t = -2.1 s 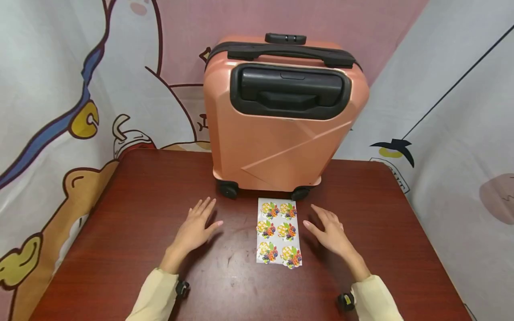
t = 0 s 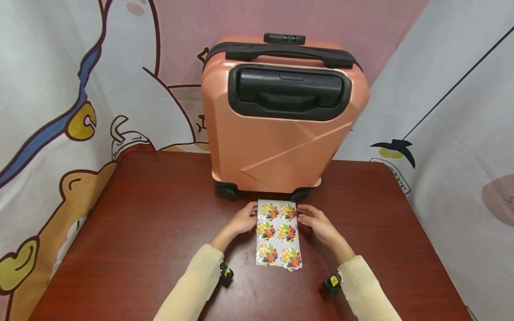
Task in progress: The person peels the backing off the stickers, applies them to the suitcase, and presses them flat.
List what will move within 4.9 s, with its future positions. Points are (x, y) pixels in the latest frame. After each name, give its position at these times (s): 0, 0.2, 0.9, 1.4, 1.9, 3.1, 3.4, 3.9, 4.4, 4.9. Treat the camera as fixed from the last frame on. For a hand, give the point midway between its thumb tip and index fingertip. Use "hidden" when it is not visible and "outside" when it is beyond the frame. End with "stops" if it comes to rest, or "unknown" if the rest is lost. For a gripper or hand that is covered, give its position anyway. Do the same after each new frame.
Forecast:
left hand: (262, 212) (262, 212) (264, 210) (266, 209) (266, 208) (267, 206) stops
right hand: (304, 213) (304, 213) (306, 211) (309, 211) (307, 210) (311, 209) (311, 209) (313, 210) (311, 198) (291, 201)

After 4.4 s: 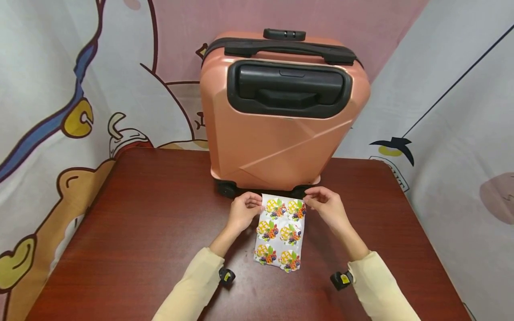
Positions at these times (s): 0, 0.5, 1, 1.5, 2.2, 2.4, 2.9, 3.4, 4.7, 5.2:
colorful fruit sticker: (275, 208) (277, 208) (277, 208) (278, 209) (277, 209) (277, 210) (278, 207) (281, 206) (274, 200) (271, 195)
right hand: (311, 196) (290, 200) (287, 201) (286, 202) (287, 203) (288, 205) (289, 208) (292, 207) (288, 198) (287, 197)

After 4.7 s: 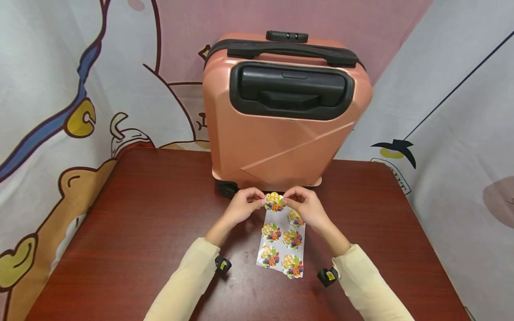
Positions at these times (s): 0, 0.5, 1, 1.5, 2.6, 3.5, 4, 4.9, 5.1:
colorful fruit sticker: (275, 202) (272, 197) (270, 186) (262, 177) (250, 155) (243, 140) (240, 136) stops
left hand: (271, 201) (269, 196) (266, 186) (257, 176) (246, 153) (238, 138) (236, 133) stops
right hand: (289, 200) (288, 199) (287, 187) (279, 177) (267, 155) (258, 141) (256, 136) stops

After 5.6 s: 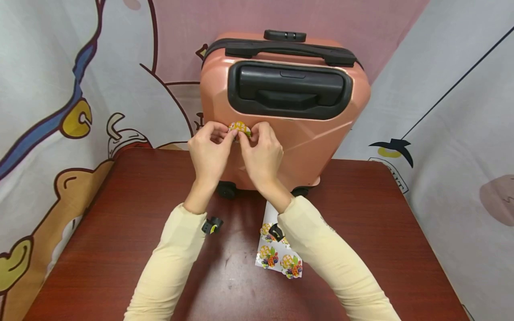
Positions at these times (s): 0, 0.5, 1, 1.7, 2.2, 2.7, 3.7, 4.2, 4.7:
right hand: (252, 131) (255, 131) (259, 132) (254, 147) (246, 143) (245, 138) (242, 133) (244, 148) (247, 135)

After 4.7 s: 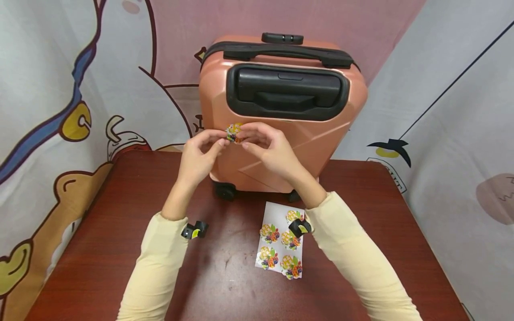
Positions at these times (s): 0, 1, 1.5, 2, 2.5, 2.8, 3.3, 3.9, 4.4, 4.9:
left hand: (231, 138) (232, 139) (232, 139) (231, 138) (232, 138) (231, 138) (232, 138) (233, 144) (244, 162) (256, 189)
right hand: (246, 136) (243, 135) (255, 135) (243, 142) (252, 146) (241, 149) (255, 148) (263, 152) (273, 165) (288, 186)

